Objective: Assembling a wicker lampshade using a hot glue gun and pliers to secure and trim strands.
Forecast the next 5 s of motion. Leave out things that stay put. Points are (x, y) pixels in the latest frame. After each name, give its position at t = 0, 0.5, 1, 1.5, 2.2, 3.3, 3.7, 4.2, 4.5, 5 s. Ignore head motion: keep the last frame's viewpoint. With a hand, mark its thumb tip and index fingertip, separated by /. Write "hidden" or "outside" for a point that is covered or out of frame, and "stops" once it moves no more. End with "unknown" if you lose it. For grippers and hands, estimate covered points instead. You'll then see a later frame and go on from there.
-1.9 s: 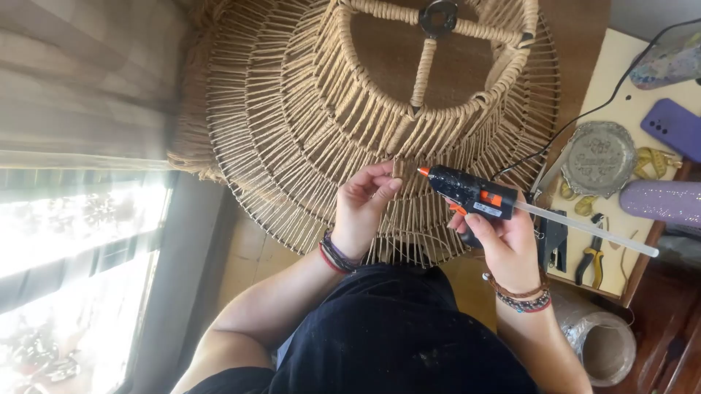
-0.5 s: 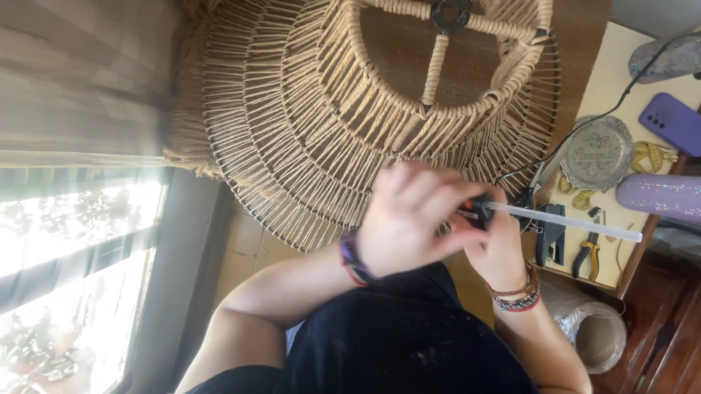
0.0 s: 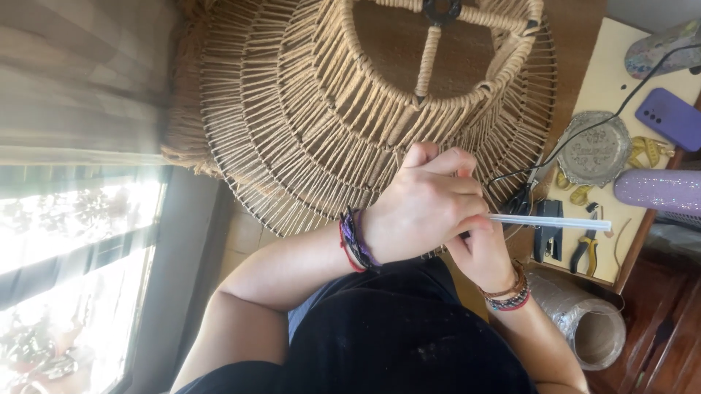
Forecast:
black and orange hot glue gun: (476, 194) (478, 183) (476, 179) (461, 173) (460, 173) (453, 181) (455, 184) (456, 175) (480, 185) (556, 184)
left hand: (493, 214)/(471, 215) (397, 168)/(386, 156) (404, 168)/(401, 157) (397, 167)/(397, 154) (393, 167)/(394, 156) (394, 169)/(395, 156) (393, 170)/(394, 156) (395, 171)/(396, 155) (394, 171)/(394, 156) (385, 173)/(388, 158)
right hand: (439, 224)/(454, 235) (481, 197)/(487, 184) (475, 188)/(482, 171) (464, 186)/(474, 171) (460, 182)/(474, 169) (449, 190)/(469, 172) (453, 195)/(473, 179) (451, 187)/(472, 170) (470, 200)/(496, 183) (550, 200)/(593, 173)

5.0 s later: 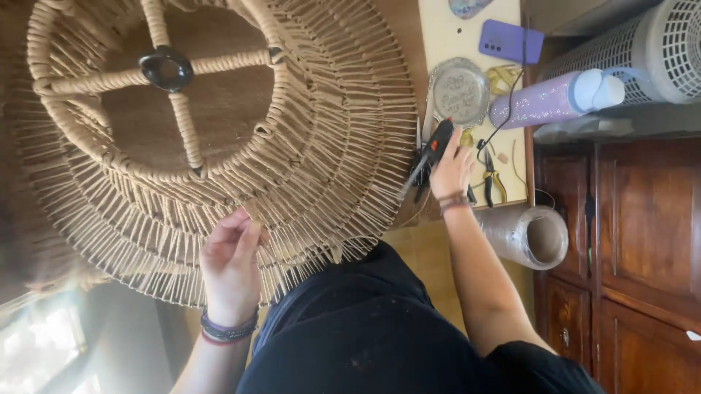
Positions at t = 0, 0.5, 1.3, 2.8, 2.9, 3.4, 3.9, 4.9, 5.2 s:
black and orange hot glue gun: (438, 144) (447, 130) stops
long strand of tan twine: (248, 213) (261, 203) (270, 220) (274, 229) (273, 230) (278, 219) (241, 202) (248, 201) (241, 201)
left hand: (253, 226)/(249, 210) (270, 214)/(259, 200) (260, 203)/(271, 195) (265, 197)/(265, 228) (265, 198)/(262, 227) (258, 206)/(262, 228) (221, 202)/(203, 203) (229, 208)/(230, 202) (229, 207)/(205, 196)
right hand: (440, 160)/(460, 125) (353, 183)/(352, 175) (270, 237)/(278, 240) (272, 236)/(277, 240) (272, 236)/(277, 241) (291, 222)/(292, 230) (263, 201)/(269, 193) (262, 200)/(266, 201) (261, 198)/(263, 200)

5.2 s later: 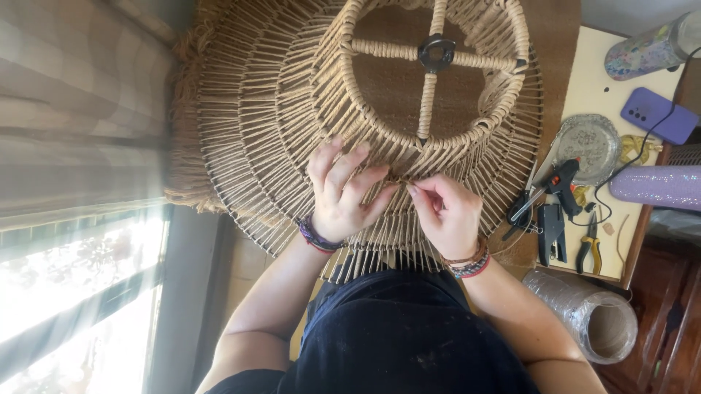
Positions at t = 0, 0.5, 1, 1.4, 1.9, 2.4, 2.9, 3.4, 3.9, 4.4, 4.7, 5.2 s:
long strand of tan twine: (403, 182) (430, 166) (444, 165) (462, 170) (465, 232) (543, 308) (504, 314) (487, 352) (396, 320) (399, 319) (423, 308) (458, 306)
left hand: (397, 184)/(388, 168) (431, 169)/(429, 129) (438, 155)/(431, 127) (453, 157)/(425, 125) (503, 300)/(524, 258) (520, 324)/(520, 295) (432, 328)/(435, 318) (484, 389)/(509, 358) (343, 311)/(342, 297) (322, 283)/(336, 274) (349, 273)/(360, 268) (372, 291)/(383, 266)
right hand: (414, 185)/(414, 188) (442, 167)/(442, 158) (463, 165)/(453, 163) (474, 179)/(469, 179) (495, 264)/(487, 261) (582, 316)/(576, 307) (586, 324)/(581, 320) (486, 348)/(486, 342) (445, 360)/(445, 352) (466, 374)/(467, 371) (486, 370)/(489, 371) (520, 369)/(525, 374)

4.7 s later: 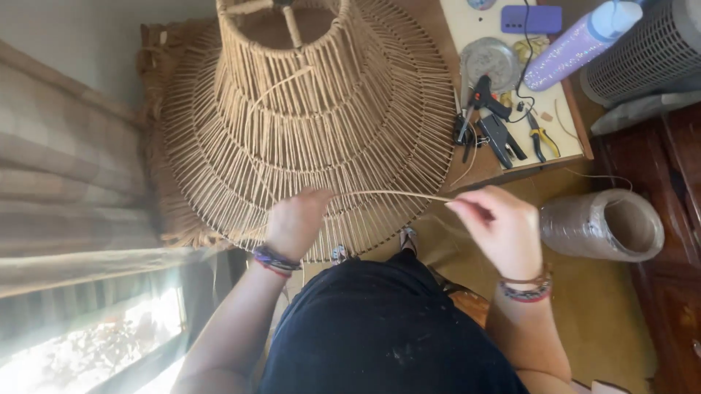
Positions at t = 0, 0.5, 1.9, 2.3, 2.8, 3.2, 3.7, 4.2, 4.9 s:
long strand of tan twine: (389, 193) (413, 186) (447, 190) (467, 166) (491, 136) (494, 135) (496, 134) (477, 150) (486, 160)
small black thread snips: hidden hidden hidden hidden (534, 117) (552, 108) hidden hidden (538, 104)
black-handled scissors: (462, 127) (462, 127) (462, 127) hidden hidden hidden (481, 135) (539, 136) (549, 130)
left hand: (326, 204)/(334, 197) (353, 215)/(352, 188) (473, 136)/(466, 116) (479, 116)/(462, 96) (487, 112)/(465, 92) (483, 111)/(469, 106) (486, 113)/(472, 119) (536, 109)/(525, 118) (492, 118)/(480, 114)
right hand: (452, 203)/(456, 205) (481, 193)/(488, 198) (468, 146)/(481, 122) (472, 135)/(478, 116) (530, 137)/(530, 126) (562, 120)/(561, 109) (554, 117)/(563, 79) (538, 106)/(531, 108) (519, 130)/(514, 122)

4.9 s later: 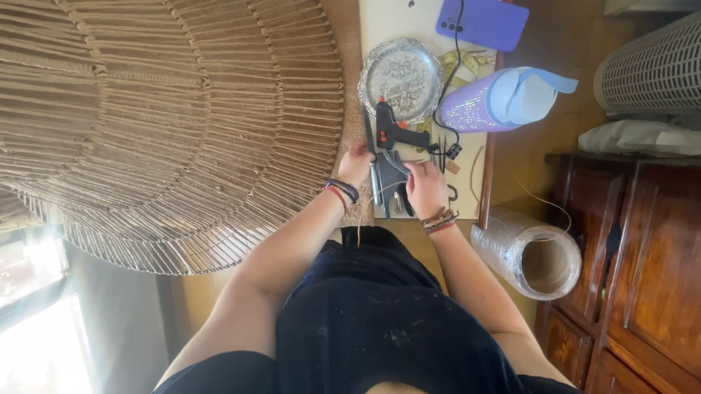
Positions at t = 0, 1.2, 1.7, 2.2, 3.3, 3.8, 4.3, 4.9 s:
woven wicker lampshade: (164, 115) (164, 115) (164, 115) (164, 115) (164, 115) (171, 129) (189, 102) (177, 111)
long strand of tan twine: (383, 189) (342, 195) (408, 189) stops
brown fringed cloth: (181, 109) (181, 109) (194, 106) (183, 113) (156, 117) (157, 132) (161, 193) (81, 184)
black-handled scissors: (445, 186) (461, 174) stops
left hand: (377, 158)/(372, 143) (320, 199)/(314, 196) (287, 248)/(293, 252) (260, 252)/(272, 250) (277, 257)/(283, 245) (240, 267)/(219, 252) (173, 281)/(150, 276) (114, 282)/(110, 277)
right hand: (412, 176)/(407, 166) (353, 196)/(353, 169) (340, 184)/(347, 155) (337, 191)/(344, 162) (314, 254)/(310, 246) (181, 271)/(126, 275) (171, 292)/(135, 296) (140, 304)/(113, 315)

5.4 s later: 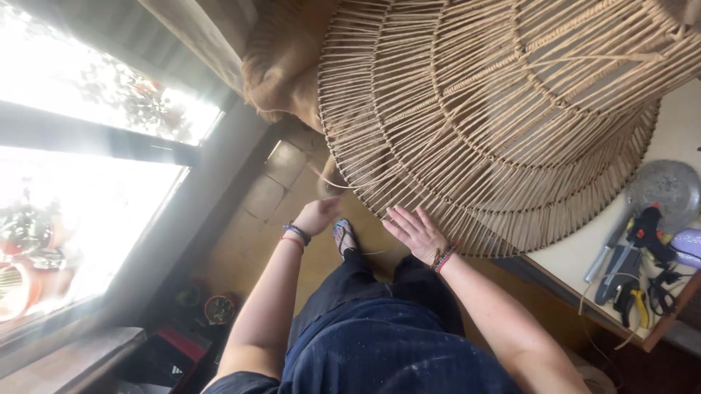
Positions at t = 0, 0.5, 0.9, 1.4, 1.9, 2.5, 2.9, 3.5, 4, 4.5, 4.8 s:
brown fringed cloth: (290, 71) (286, 63) (291, 60) (291, 35) (273, 11) outside outside outside outside hidden hidden
left hand: (343, 202)/(339, 195) (335, 159)/(313, 120) (344, 148)/(340, 127) (269, 98)/(272, 90) (236, 34)/(208, 9) (316, 50)/(315, 25) (253, 14)/outside outside (315, 16)/(305, 4) (421, 48)/(436, 21) (468, 58)/(486, 43)
right hand: (407, 229)/(382, 219) (361, 181)/(349, 164) (334, 152)/(318, 125) (328, 145)/(301, 128) (335, 149)/(324, 137) (323, 102)/(307, 77) (321, 107)/(310, 91) (324, 119)/(299, 94) (312, 116)/(297, 94) (305, 86)/(310, 77) (361, 124)/(367, 125)

